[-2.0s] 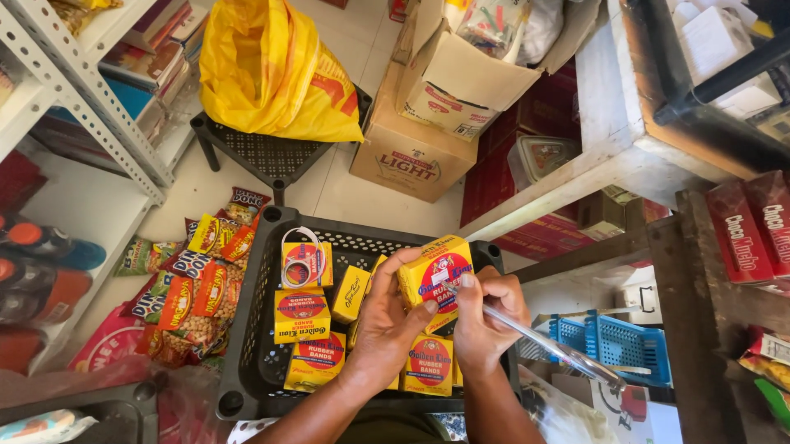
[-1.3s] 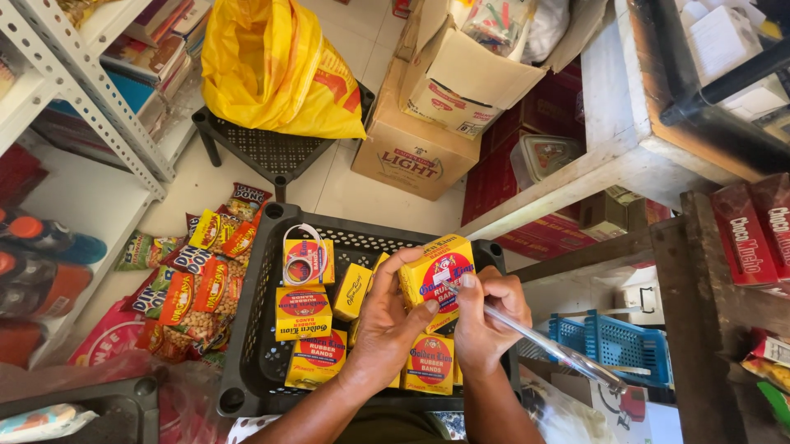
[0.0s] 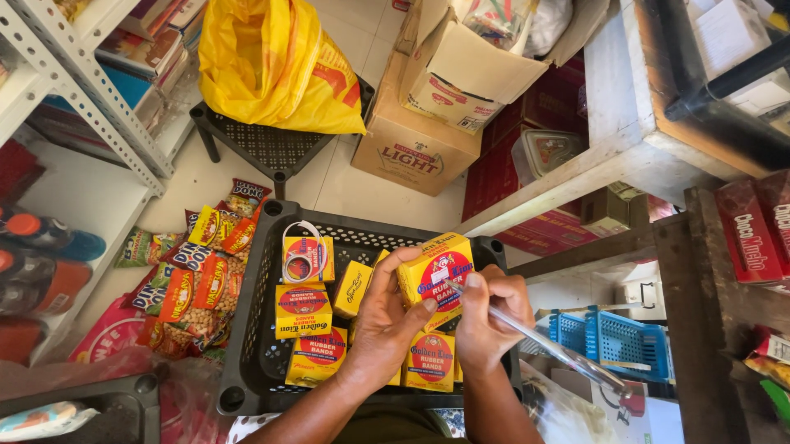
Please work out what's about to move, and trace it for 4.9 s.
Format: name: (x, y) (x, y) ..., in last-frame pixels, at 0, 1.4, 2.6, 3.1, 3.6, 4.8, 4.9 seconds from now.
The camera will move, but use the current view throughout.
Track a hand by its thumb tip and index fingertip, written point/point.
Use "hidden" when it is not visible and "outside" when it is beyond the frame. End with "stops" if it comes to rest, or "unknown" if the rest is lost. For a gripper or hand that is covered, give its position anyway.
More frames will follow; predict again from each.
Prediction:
yellow rubber bands box: (437, 276) (430, 276) (393, 270) (369, 262) (367, 263) (281, 250) (289, 249)
clear ballpoint pen: (543, 340) (550, 314) (449, 260) (426, 253) (428, 251) (472, 295) (472, 299)
left hand: (436, 305)/(418, 251) (422, 292)/(407, 241) (385, 269)/(375, 225) (360, 276)/(344, 241) (361, 277)/(345, 242) (279, 255)/(275, 249) (288, 253)/(283, 246)
right hand: (471, 275)/(481, 295) (505, 277)/(506, 284) (412, 279)/(412, 248) (389, 272)/(393, 240) (390, 268)/(391, 243) (443, 282)/(444, 270) (446, 284)/(447, 272)

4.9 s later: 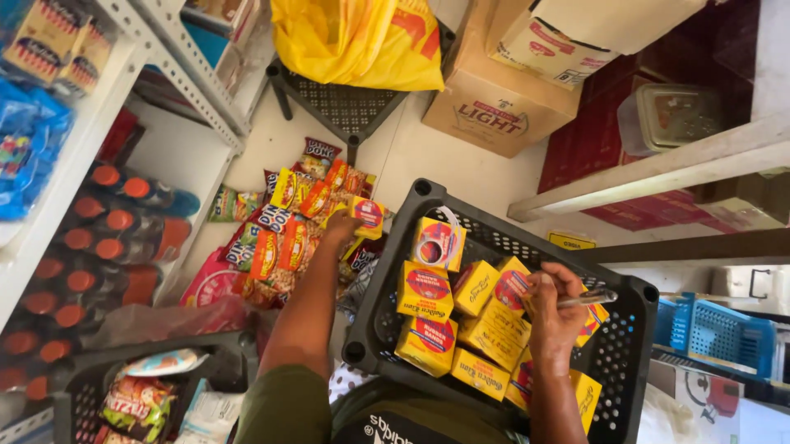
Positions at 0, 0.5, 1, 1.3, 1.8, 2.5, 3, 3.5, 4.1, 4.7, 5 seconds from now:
yellow rubber bands box: (365, 217) (387, 204) hidden hidden hidden hidden hidden hidden hidden hidden hidden
clear ballpoint pen: (576, 300) (586, 312) (623, 322) (630, 332) (599, 323) (601, 301) (571, 285) (520, 352) (486, 364) (575, 365) (600, 356)
roll of white price labels: (433, 244) (433, 244) (433, 244) (433, 244) (491, 254) (575, 316) (532, 297) (528, 291) (519, 297) (519, 282) (502, 260)
left hand: (364, 221)/(358, 213) (346, 196)/(331, 192) (395, 244)/(393, 219) (402, 248)/(399, 224) (429, 260)/(450, 241) (527, 313)/(525, 282) (505, 322)/(511, 305) (500, 322)/(503, 307) (494, 301)/(497, 309) (483, 264)/(482, 264) (470, 252)/(465, 253)
right hand: (545, 279)/(547, 266) (556, 290)/(557, 280) (587, 308)/(583, 294) (597, 315)/(590, 303) (569, 313)/(564, 302) (561, 294)/(545, 286) (522, 282)/(517, 277) (511, 319)/(523, 302) (507, 319)/(516, 315) (544, 318)/(546, 316) (561, 316)/(566, 313)

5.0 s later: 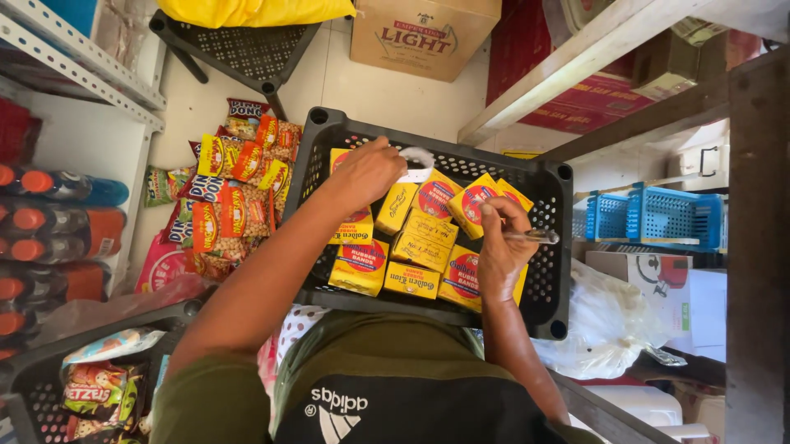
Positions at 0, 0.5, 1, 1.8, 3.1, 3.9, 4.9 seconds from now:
clear ballpoint pen: (525, 236) (520, 235) (515, 230) (534, 211) (492, 181) (478, 188) (452, 189)
yellow rubber bands box: (395, 207) (395, 207) (395, 207) (399, 188) (423, 229) (425, 206) (423, 203)
left hand: (396, 172)/(393, 174) (414, 169)/(407, 171) (383, 193)/(370, 185) (371, 172)/(375, 163) (406, 230)/(400, 196) (407, 205)/(399, 165) (430, 210)/(418, 169)
right hand: (485, 208)/(489, 205) (482, 208)/(486, 204) (478, 209)/(482, 204) (477, 204)/(477, 200) (456, 206)/(454, 206) (448, 211)/(446, 209) (438, 208)/(440, 206)

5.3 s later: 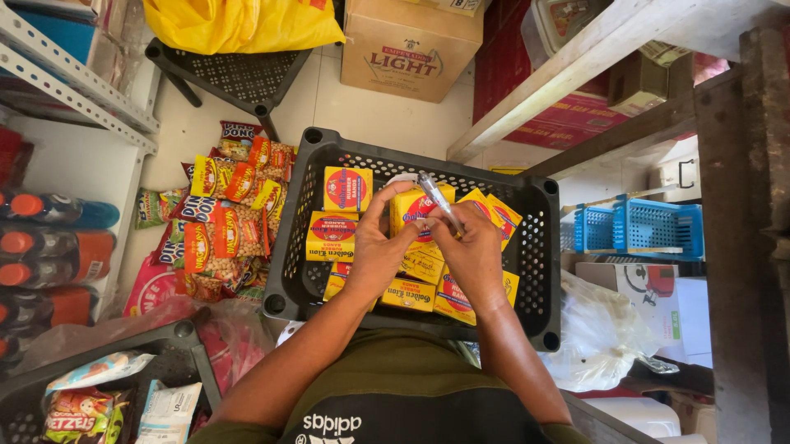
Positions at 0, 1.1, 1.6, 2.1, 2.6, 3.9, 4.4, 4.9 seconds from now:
clear ballpoint pen: (442, 205) (441, 208) (449, 194) (509, 186) (573, 271) (582, 285) (580, 284) (575, 286)
yellow rubber bands box: (422, 216) (422, 211) (424, 213) (436, 217) (459, 210) stops
left hand: (422, 223)/(413, 185) (422, 220)/(411, 181) (420, 221)/(410, 182) (428, 235)/(414, 183) (457, 258)/(434, 173) (462, 268)/(431, 185) stops
right hand: (433, 222)/(433, 219) (431, 222)/(436, 211) (441, 211)/(469, 183) (483, 201)/(491, 184) (493, 215)/(493, 217) (494, 215)/(505, 236) stops

